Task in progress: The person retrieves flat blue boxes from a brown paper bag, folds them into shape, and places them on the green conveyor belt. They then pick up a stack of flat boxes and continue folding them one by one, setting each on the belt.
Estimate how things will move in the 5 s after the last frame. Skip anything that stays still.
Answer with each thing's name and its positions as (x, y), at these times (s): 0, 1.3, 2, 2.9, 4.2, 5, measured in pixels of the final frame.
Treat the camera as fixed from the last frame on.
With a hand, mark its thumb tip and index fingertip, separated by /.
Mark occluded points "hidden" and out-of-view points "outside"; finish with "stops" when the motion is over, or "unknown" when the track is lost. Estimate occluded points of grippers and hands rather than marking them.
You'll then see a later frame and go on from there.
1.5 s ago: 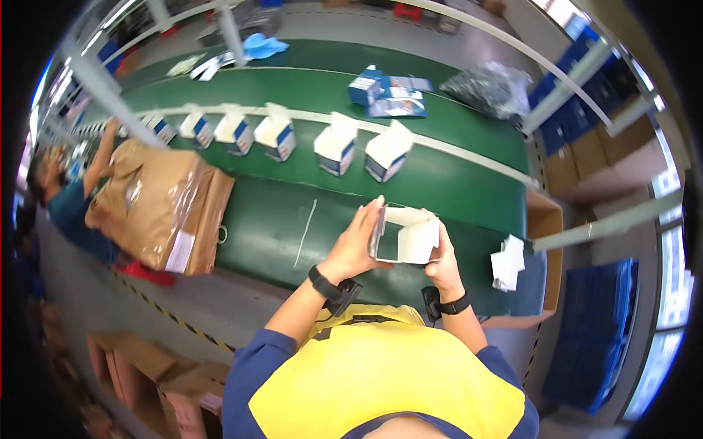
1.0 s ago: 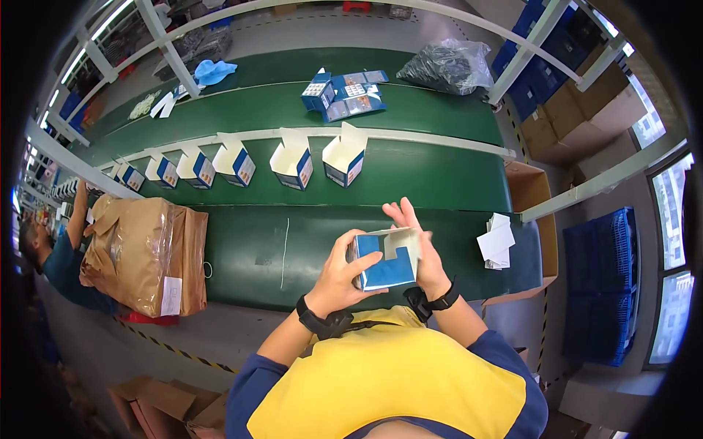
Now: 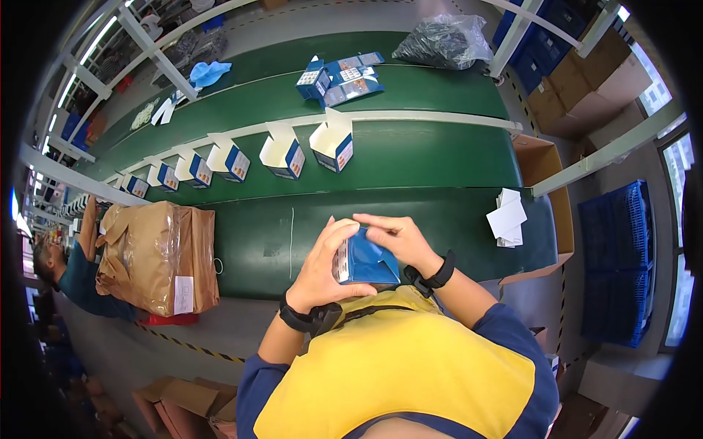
blue and white carton: (368, 257) (367, 256) (345, 215) (335, 150) stops
stack of flat blue cartons: hidden hidden hidden hidden (535, 388) (517, 374)
left hand: (374, 291)/(354, 226) (351, 278)/(344, 203) (342, 237)/(371, 245) (334, 302)/(325, 280) (535, 349)/(536, 345) (523, 359)/(515, 355)
right hand: (368, 236)/(357, 211) (381, 229)/(363, 220) (389, 189)/(370, 187) (420, 211)/(428, 192) (502, 394)/(502, 392) (493, 378)/(491, 374)

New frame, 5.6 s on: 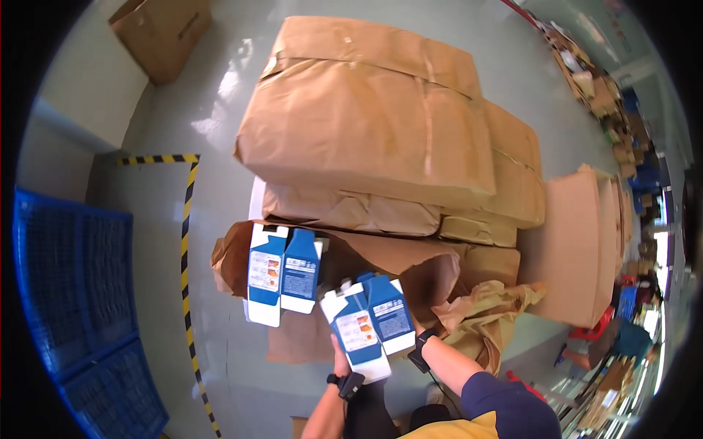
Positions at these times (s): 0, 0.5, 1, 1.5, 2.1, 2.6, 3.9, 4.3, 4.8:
stack of flat blue cartons: (368, 324) (499, 394) (589, 433) outside outside (599, 435) (591, 427) stops
left hand: (331, 335)/(354, 327) (409, 400)/(417, 376) (586, 411)/(583, 419) (576, 421)/(560, 426) (595, 431)/(596, 438) (600, 432)/outside (579, 430)/(578, 434) (581, 428)/(581, 428) (577, 428)/(580, 427)
right hand: (394, 305)/(384, 300) (509, 383)/(502, 367) (580, 438)/(581, 430) outside outside outside (584, 427)/(580, 435) (581, 427)/(581, 429) (578, 430)/(579, 430)

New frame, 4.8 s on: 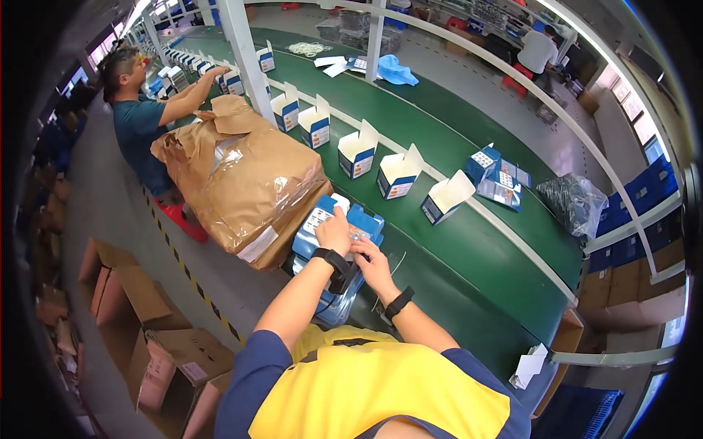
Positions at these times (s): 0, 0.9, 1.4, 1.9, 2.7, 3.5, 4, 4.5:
stack of flat blue cartons: (335, 252) (340, 269) (342, 257) (343, 261) (330, 253) (335, 255) stops
thin white strap: (397, 267) (397, 267) (397, 267) (397, 267) (397, 267) (389, 290) (397, 375) (382, 406)
left hand: (343, 228)/(334, 215) (345, 240)/(335, 230) (345, 237)/(338, 233) (324, 251)/(320, 245) (316, 223)/(322, 230) (325, 233)/(316, 211) (327, 243)/(317, 210) (327, 238)/(316, 207)
right hand: (354, 256)/(350, 247) (347, 252)/(337, 222) (361, 209)/(370, 192) (397, 229)/(401, 221) (366, 258)/(350, 253) (383, 313)/(385, 315) (400, 385)/(397, 388) (395, 414)/(391, 416)

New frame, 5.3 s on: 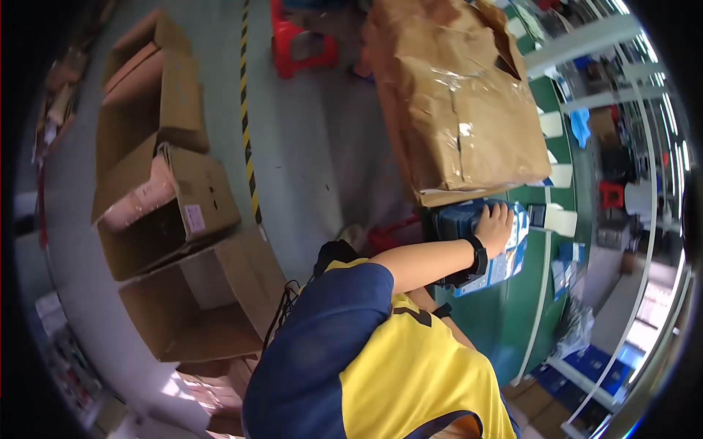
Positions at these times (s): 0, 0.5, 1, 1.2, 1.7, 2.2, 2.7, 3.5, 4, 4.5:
blue and white carton: hidden hidden hidden (512, 258) (546, 350) (534, 397) (547, 394) (565, 385) (557, 372) (562, 382)
left hand: (501, 248)/(510, 210) (504, 242)/(509, 210) (483, 234)/(495, 201) (484, 226)/(489, 194) (540, 304)/(542, 286) (487, 374)/(501, 360) (499, 351)/(542, 352) (505, 361)/(548, 350) (498, 349)/(544, 344) (500, 361)/(552, 338)
right hand: (395, 288)/(396, 278) (407, 281)/(401, 273) (483, 268)/(484, 262) (474, 259)/(494, 271) (492, 343)/(513, 331) (517, 381)/(529, 372) (517, 385)/(541, 355) (526, 361)/(544, 352) (518, 342)/(539, 332) (536, 363)/(545, 338)

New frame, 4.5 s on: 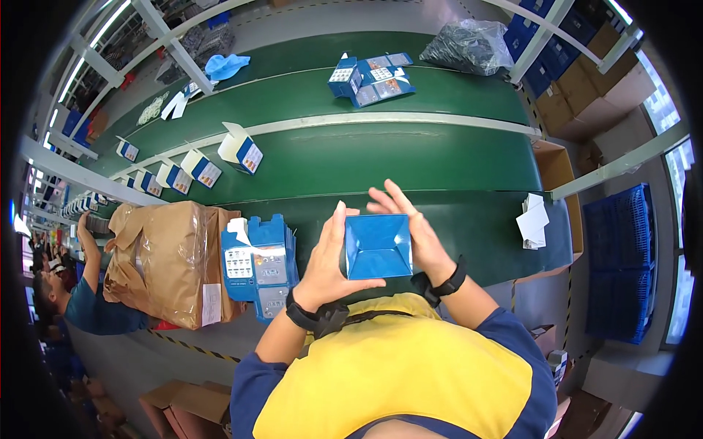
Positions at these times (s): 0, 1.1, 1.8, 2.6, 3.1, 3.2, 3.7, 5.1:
blue and white carton: (378, 246) (383, 141) (361, 142) stops
blue and white carton: hidden hidden (259, 255) (351, 228) (387, 230) (404, 230) (369, 231) (343, 264)
left hand: (382, 286)/(351, 206) (263, 260)/(215, 246) (256, 255)/(227, 248) (310, 203)/(312, 195) (349, 208)/(357, 197) (362, 224)/(384, 213) (371, 261)/(348, 215) (366, 294)/(348, 223)
right hand: (397, 229)/(374, 195) (394, 163)/(418, 138) (291, 281)/(290, 272) (355, 262)/(368, 215) (372, 255)/(408, 200) (382, 245)/(414, 192) (389, 280)/(402, 187) (360, 258)/(345, 221)

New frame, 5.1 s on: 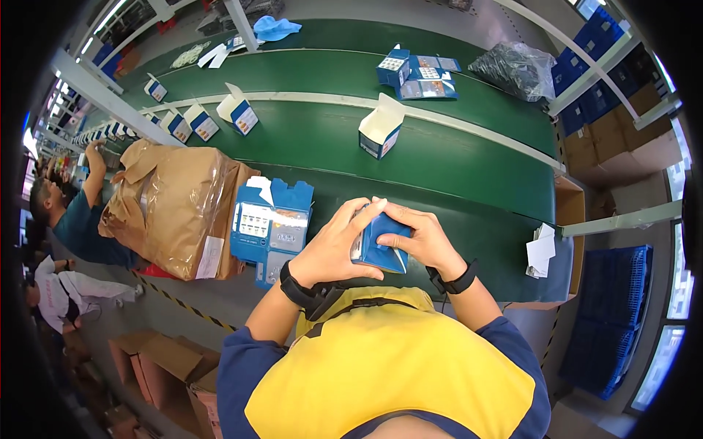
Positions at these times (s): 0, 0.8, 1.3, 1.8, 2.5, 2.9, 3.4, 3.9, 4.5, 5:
blue and white carton: (380, 240) (374, 257) (395, 171) (373, 151) stops
blue and white carton: hidden hidden hidden (275, 225) (275, 223) (278, 219) (351, 223) (398, 214) (391, 224) (394, 230)
left hand: (381, 280)/(384, 204) (410, 270)/(363, 191) (335, 222)/(333, 187) (293, 231)/(251, 194) (282, 226)/(237, 208) (252, 217)/(228, 217) (327, 214)/(312, 194) (400, 264)/(402, 222) (375, 246)/(354, 195) (400, 267)/(386, 220)
right hand: (383, 243)/(378, 202) (446, 215)/(426, 162) (433, 175)/(445, 147) (419, 184)/(439, 163) (307, 255)/(309, 240) (311, 250)/(310, 219) (362, 273)/(354, 232) (401, 251)/(432, 173) (403, 244)/(397, 176) (401, 227)/(399, 180)

